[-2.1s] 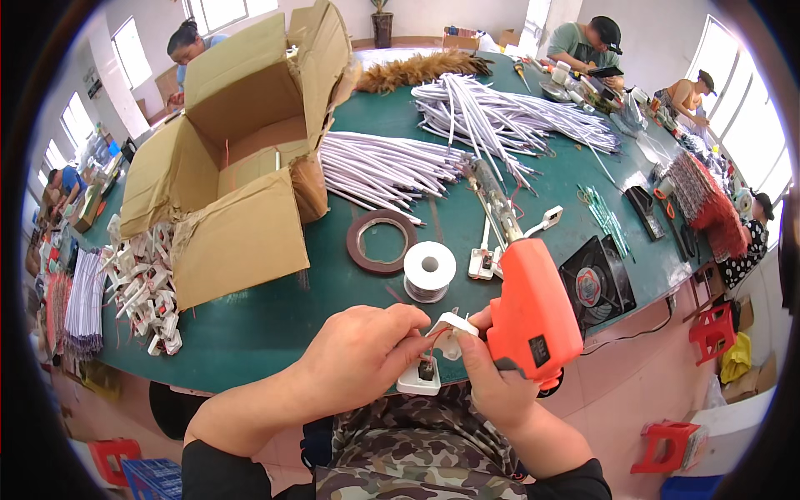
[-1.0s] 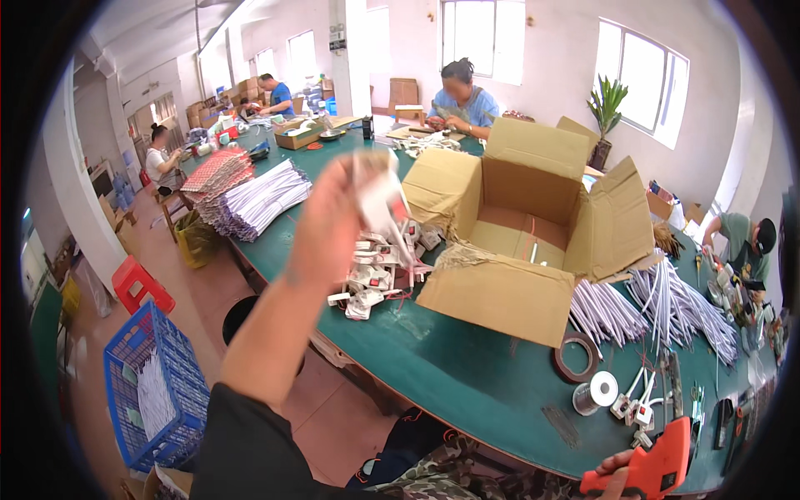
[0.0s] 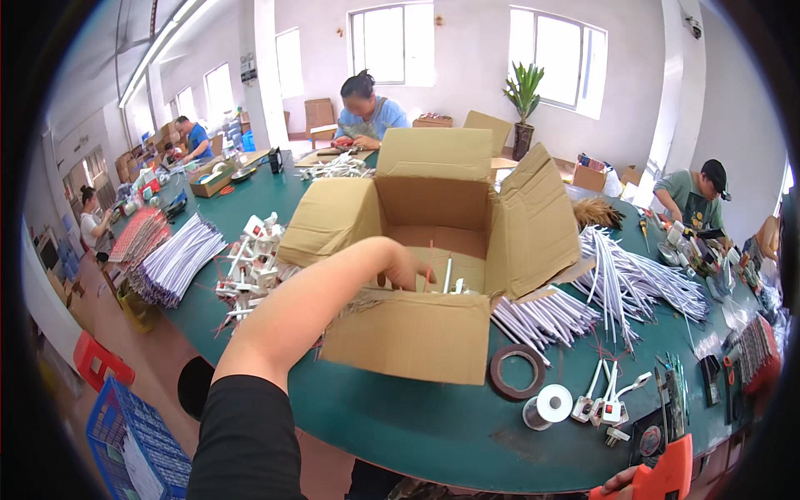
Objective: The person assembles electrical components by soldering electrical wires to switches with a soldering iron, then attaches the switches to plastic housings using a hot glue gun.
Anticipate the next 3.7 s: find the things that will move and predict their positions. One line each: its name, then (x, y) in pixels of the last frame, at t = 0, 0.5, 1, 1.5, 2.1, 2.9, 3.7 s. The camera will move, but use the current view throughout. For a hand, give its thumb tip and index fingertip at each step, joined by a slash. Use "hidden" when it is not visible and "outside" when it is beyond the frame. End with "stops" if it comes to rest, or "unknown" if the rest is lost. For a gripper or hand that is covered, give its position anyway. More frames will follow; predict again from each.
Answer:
orange soldering gun: (666, 472) (673, 465) (667, 476) (634, 446) (614, 448) (593, 380) (593, 348)
white switch plug assembly with stem: (426, 284) (454, 280) (428, 202) (557, 427) (553, 454) (543, 414) (536, 413)
left hand: (415, 296)/(428, 279) (449, 283)/(450, 264) (431, 211)/(425, 177) (539, 430)/(565, 403) (540, 455)/(570, 443) (519, 417)/(509, 400) (533, 438)/(529, 405)
right hand: (622, 486)/(644, 464) (635, 479)/(653, 459) (628, 492)/(641, 469) (576, 459)/(596, 438) (560, 467)/(571, 452) (566, 406)/(605, 372) (569, 382)/(593, 348)

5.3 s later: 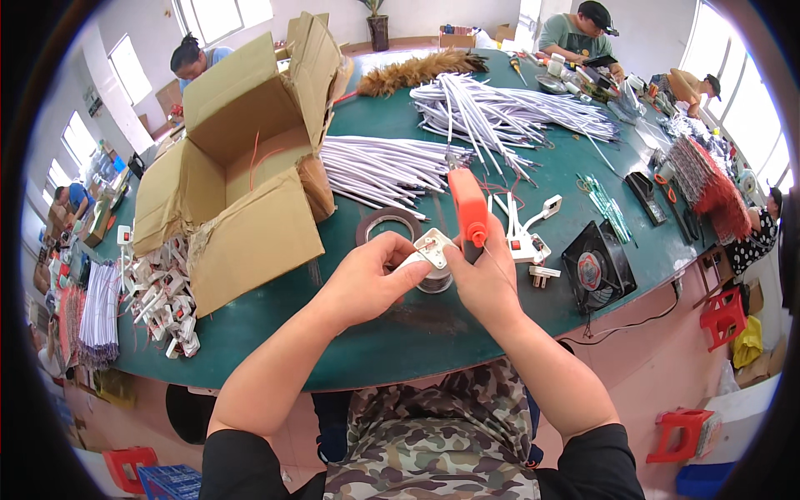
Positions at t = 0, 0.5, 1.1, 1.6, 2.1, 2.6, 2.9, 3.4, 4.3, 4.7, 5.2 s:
orange soldering gun: (468, 204) (447, 213) (453, 189) (440, 191) (434, 201) (439, 202) stops
white switch plug assembly with stem: (426, 251) (413, 248) (418, 251) (421, 250) (403, 254) (403, 252) (404, 258) (413, 252) (418, 248) (418, 255) (415, 260)
left hand: (426, 266)/(415, 258) (419, 252)/(419, 243) (417, 258)/(418, 242) (421, 253)/(418, 232) (410, 273)/(399, 230) (393, 263)/(390, 239) (392, 255)/(399, 252) (404, 253)/(403, 241) (399, 255)/(398, 245) (398, 261)/(394, 251) (412, 265)/(411, 258)
right hand: (451, 251)/(471, 211) (442, 253)/(464, 214) (450, 236)/(462, 198) (443, 237)/(458, 196) (446, 241)/(457, 200) (447, 244)/(458, 201) stops

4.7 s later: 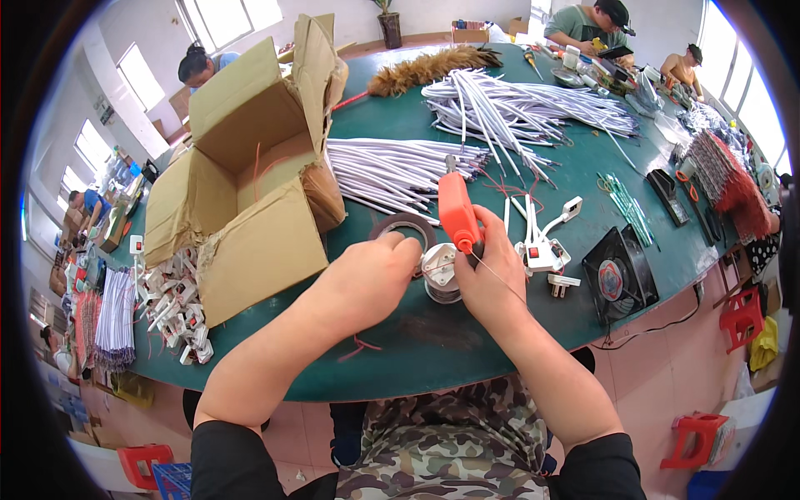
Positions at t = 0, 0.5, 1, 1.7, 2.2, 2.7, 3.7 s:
orange soldering gun: (456, 210) (459, 208) (464, 210) (470, 210) (464, 208) (486, 203) (465, 209)
left hand: (409, 272)/(405, 261) (424, 275)/(423, 268) (431, 258)/(425, 257) (431, 260)/(429, 252) (432, 267)/(431, 260) (436, 260)/(433, 245) (439, 263)/(430, 259)
right hand: (464, 257)/(477, 209) (460, 255)/(477, 210) (462, 254)/(479, 210) (465, 254)/(482, 210) (450, 257)/(478, 214) (465, 250)/(499, 200) (454, 250)/(472, 217)

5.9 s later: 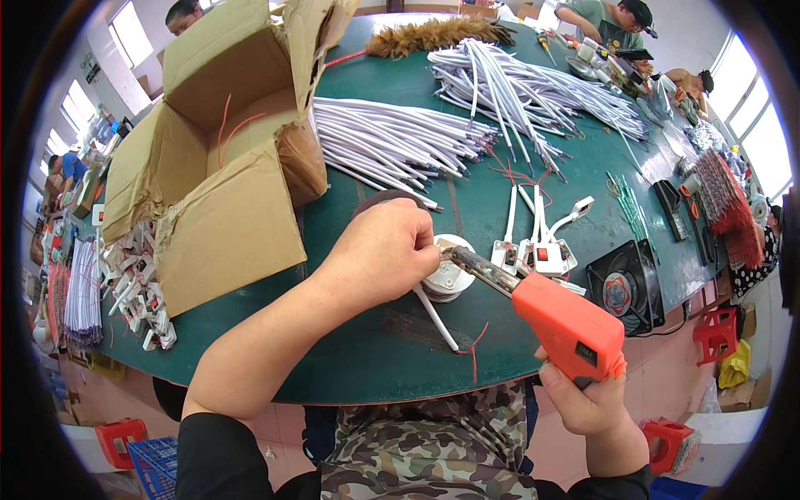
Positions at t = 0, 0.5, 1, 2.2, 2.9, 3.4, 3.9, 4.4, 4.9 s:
orange soldering gun: (562, 322) (560, 322) (551, 328) (629, 340) (652, 359) (651, 362) (653, 360) (657, 363) (686, 385)
white switch plug assembly with stem: (435, 272) (434, 273) (436, 273) (436, 267) (436, 266) (435, 267) (430, 267) (443, 264) (333, 290)
left hand: (430, 250)/(412, 252) (430, 249)/(411, 251) (429, 250)/(411, 251) (426, 250)/(410, 251) (424, 251)/(405, 251) (424, 253)/(404, 253) (411, 252)/(405, 254) (451, 283)/(441, 235) (409, 295)/(369, 202)
right hand: (543, 375)/(550, 336) (541, 375)/(551, 336) (533, 381)/(550, 326) (597, 392)/(610, 343) (625, 401)/(630, 357) (625, 403)/(630, 361) (626, 401)/(632, 357) (630, 403)/(638, 359) (638, 432)/(650, 388)

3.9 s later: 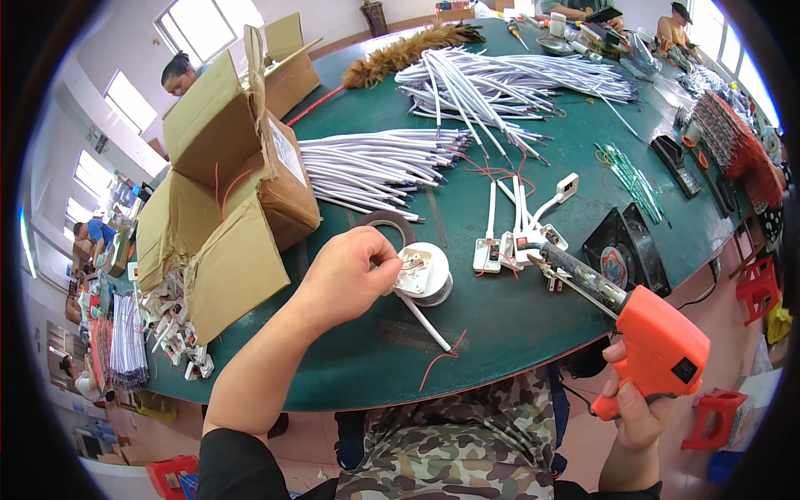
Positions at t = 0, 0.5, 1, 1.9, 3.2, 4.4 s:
orange soldering gun: (656, 337) (664, 340) (701, 362) (706, 319) (701, 360) (517, 329)
white switch plug assembly with stem: (410, 275) (415, 270) (263, 294) (135, 271) (94, 315) hidden
white switch plug assembly with stem: hidden hidden hidden (301, 194) (204, 209) (438, 336)
left hand: (392, 264)/(386, 267) (429, 286)/(412, 244) (340, 297)/(302, 230) (136, 266)/(129, 263) (106, 253)/(120, 246) (404, 408)/(350, 340)
right hand: (627, 388)/(632, 337) (635, 390)/(642, 338) (649, 422)/(660, 370) (647, 390)/(662, 348) (675, 387)/(672, 357) (441, 373)/(446, 350)

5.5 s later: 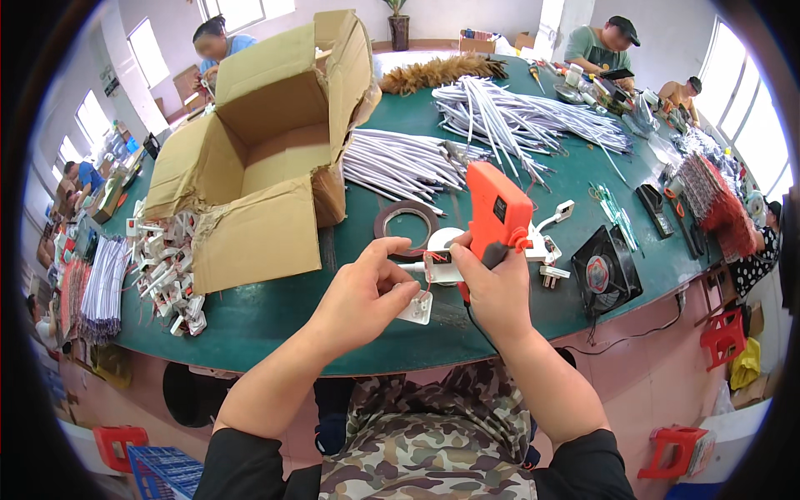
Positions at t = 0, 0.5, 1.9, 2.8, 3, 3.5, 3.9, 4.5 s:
orange soldering gun: (496, 212) (492, 181) (511, 216) (522, 227) (528, 221) (520, 225) (520, 224) (534, 221)
white switch plug assembly with stem: (432, 274) (438, 253) (446, 222) (439, 234) (439, 235) (439, 242) (439, 244) (444, 252)
left hand: (413, 287)/(405, 246) (431, 253)/(430, 233) (445, 231)/(434, 207) (423, 236)/(424, 217) (422, 233)/(422, 221) (429, 249)/(436, 236) (436, 239)/(443, 232) (442, 251)/(445, 242)
right hand: (457, 250)/(470, 235) (461, 218)/(472, 205) (472, 248)/(478, 242) (484, 248)/(487, 232) (493, 242)/(489, 228) (484, 250)/(481, 237) (484, 251)/(479, 237) (499, 248)/(496, 232)

